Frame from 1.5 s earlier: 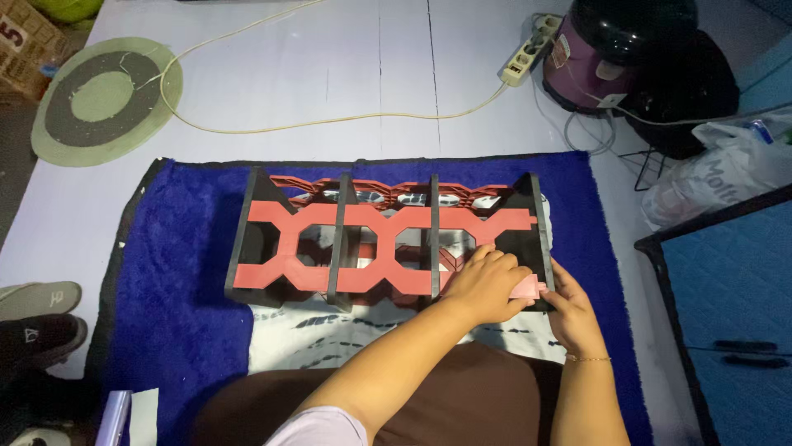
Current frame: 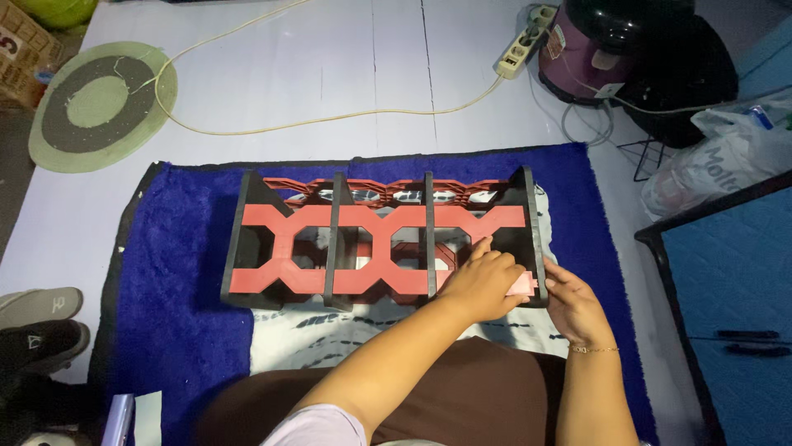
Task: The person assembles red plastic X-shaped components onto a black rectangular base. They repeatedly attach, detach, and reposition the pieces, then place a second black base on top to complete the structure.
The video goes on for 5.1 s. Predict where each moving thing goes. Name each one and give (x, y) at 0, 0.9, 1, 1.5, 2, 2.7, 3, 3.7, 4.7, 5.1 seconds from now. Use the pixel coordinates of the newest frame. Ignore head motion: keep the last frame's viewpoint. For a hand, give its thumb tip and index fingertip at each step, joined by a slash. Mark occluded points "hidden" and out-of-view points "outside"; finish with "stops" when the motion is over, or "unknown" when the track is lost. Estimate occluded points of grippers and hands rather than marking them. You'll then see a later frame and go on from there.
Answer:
red and black plastic rack: (384, 242) (378, 240) (379, 241) (377, 242) (376, 242) (372, 243) (374, 240) (399, 209) (385, 250) (386, 250)
left hand: (524, 302)/(520, 273) (509, 243)/(510, 205) (510, 235)/(504, 191) (511, 233)/(505, 205) (510, 234)/(505, 206) (438, 207)/(424, 177) (268, 177)/(221, 168) (244, 234)/(221, 232) (428, 265)/(439, 237) (516, 280)/(516, 244)
right hand: (548, 282)/(535, 260) (519, 239)/(533, 202) (523, 241)/(537, 206) (527, 241)/(543, 216) (521, 245)/(534, 218) (520, 243)/(528, 221) (517, 194)/(530, 189) (571, 230)/(590, 226) (534, 278)/(548, 260) (537, 276)/(547, 266)

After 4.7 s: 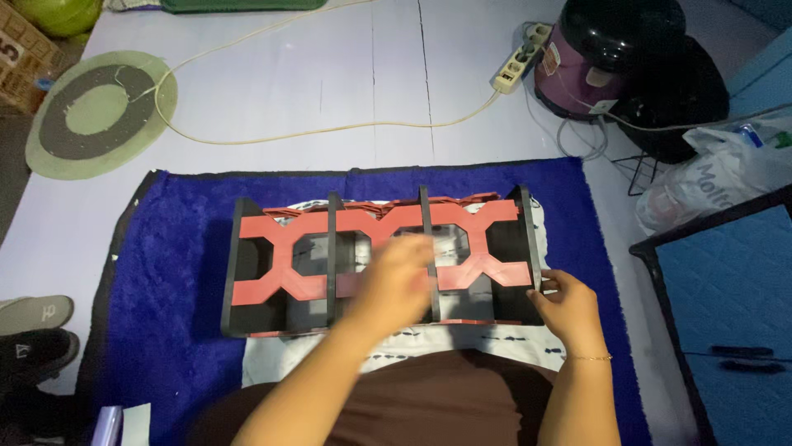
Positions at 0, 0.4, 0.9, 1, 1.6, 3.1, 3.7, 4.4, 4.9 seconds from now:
left hand: (422, 278)/(434, 251) (511, 294)/(511, 258) (511, 294)/(512, 262) (511, 294)/(512, 263) (511, 296)/(515, 266) (510, 298)/(514, 268) (510, 298)/(513, 267) (512, 299)/(515, 269) (515, 293)/(516, 263)
right hand: (529, 292)/(543, 274) (532, 290)/(542, 280) (536, 289)/(546, 278) (536, 290)/(546, 277) (533, 296)/(543, 270) (544, 298)/(551, 274) (543, 296)/(548, 276) (546, 297)/(546, 278) (541, 291)/(542, 273)

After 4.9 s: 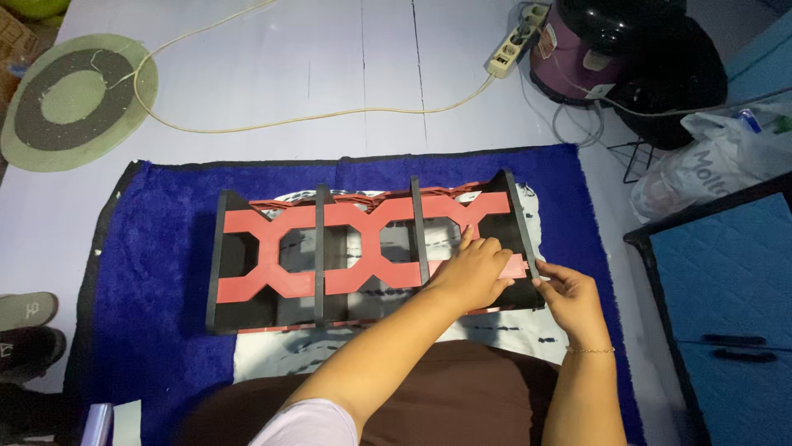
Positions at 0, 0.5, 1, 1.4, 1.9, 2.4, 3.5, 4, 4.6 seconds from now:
red and black plastic rack: (371, 254) (369, 253) (369, 250) (368, 243) (365, 233) (367, 235) (367, 251) stops
left hand: (509, 285)/(510, 254) (515, 300)/(519, 273) (479, 310)/(495, 299) (487, 300)/(504, 293) (489, 287)/(506, 281) (492, 287)/(502, 284) (497, 283)/(503, 249) (507, 257)/(504, 226) (494, 215)/(488, 184)
right hand: (535, 281)/(537, 263) (533, 289)/(536, 268) (522, 315)/(527, 305) (519, 294)/(522, 296) (522, 275)/(532, 287) (523, 291)/(522, 280) (516, 283)/(526, 256) (524, 262)/(533, 245) (517, 215)/(526, 195)

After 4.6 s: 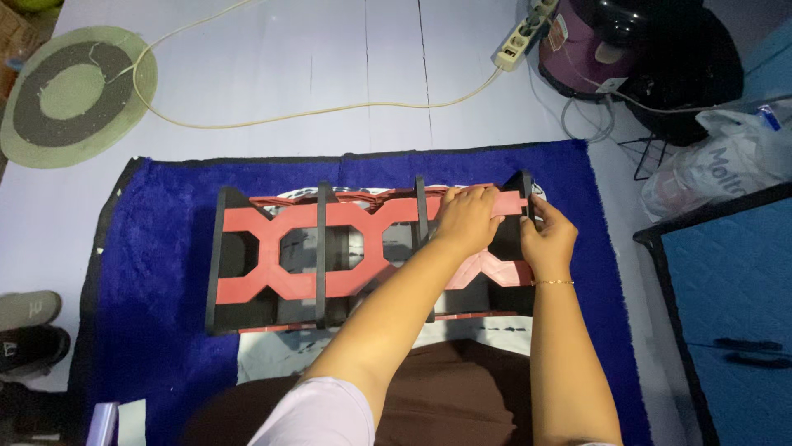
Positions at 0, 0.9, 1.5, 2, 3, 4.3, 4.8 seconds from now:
red and black plastic rack: (372, 255) (371, 256) (371, 256) (374, 282) (397, 270) stops
left hand: (501, 219)/(495, 188) (497, 221)/(493, 195) (288, 178)/(231, 161) (225, 211)/(213, 222) (307, 282)/(286, 246) (531, 263)/(536, 234) (533, 211)/(540, 179)
right hand: (525, 219)/(534, 199) (515, 223)/(522, 202) (515, 223)/(526, 208) (539, 252)/(542, 242) (557, 300)/(580, 267) (566, 264)/(561, 259) (542, 213)/(554, 192)

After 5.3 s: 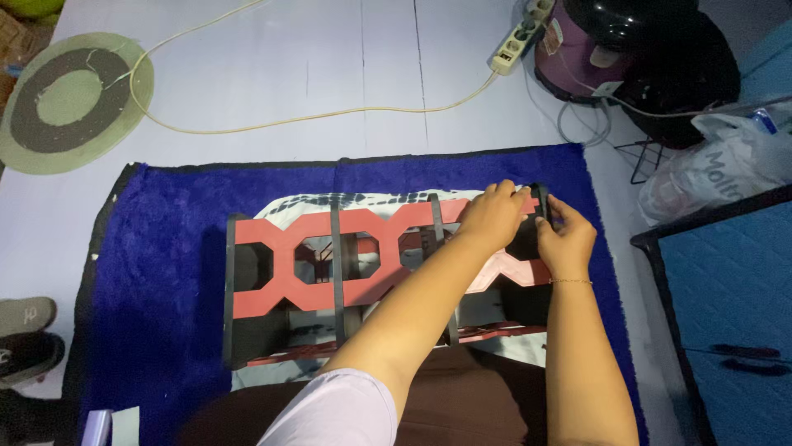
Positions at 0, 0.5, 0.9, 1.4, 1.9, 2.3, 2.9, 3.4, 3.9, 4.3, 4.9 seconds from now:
left hand: (522, 219)/(525, 188) (520, 218)/(521, 190) (520, 224)/(522, 182) (239, 249)/(206, 233) (236, 247)/(235, 235) (413, 256)/(404, 229) (462, 231)/(465, 225) (482, 313)/(468, 279) (482, 305)/(469, 274) (486, 304)/(472, 273) (410, 313)/(410, 275)
right hand: (541, 221)/(553, 201) (536, 222)/(543, 205) (530, 222)/(539, 205) (528, 223)/(546, 198) (545, 214)/(525, 219) (543, 237)/(554, 228) (541, 235)/(545, 228) (548, 278)/(559, 285) (538, 280)/(556, 279) (556, 286)/(570, 267) (471, 307)/(459, 273)

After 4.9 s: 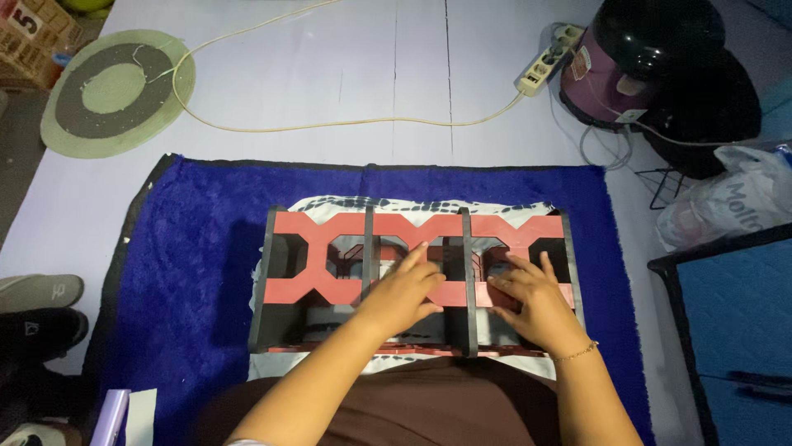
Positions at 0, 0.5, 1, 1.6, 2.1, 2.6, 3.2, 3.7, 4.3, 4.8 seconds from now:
red and black plastic rack: (418, 280) (419, 282) (419, 281) (420, 280) (419, 280) (419, 279) (421, 279) (423, 281) (420, 280) (424, 298)
left hand: (439, 313)/(441, 277) (444, 304)/(448, 269) (392, 238)/(394, 224) (390, 251)/(396, 209) (347, 310)/(348, 275) (356, 309)/(356, 275) (352, 246)/(299, 213) (341, 238)/(303, 213) (287, 356)/(276, 323) (263, 277)/(253, 251)
right hand: (498, 313)/(488, 279) (485, 314)/(483, 283) (495, 244)/(502, 219) (483, 246)/(493, 207) (406, 313)/(394, 277) (399, 312)/(392, 281) (397, 239)/(408, 220) (397, 237)/(407, 213) (558, 358)/(570, 339) (596, 273)/(641, 231)

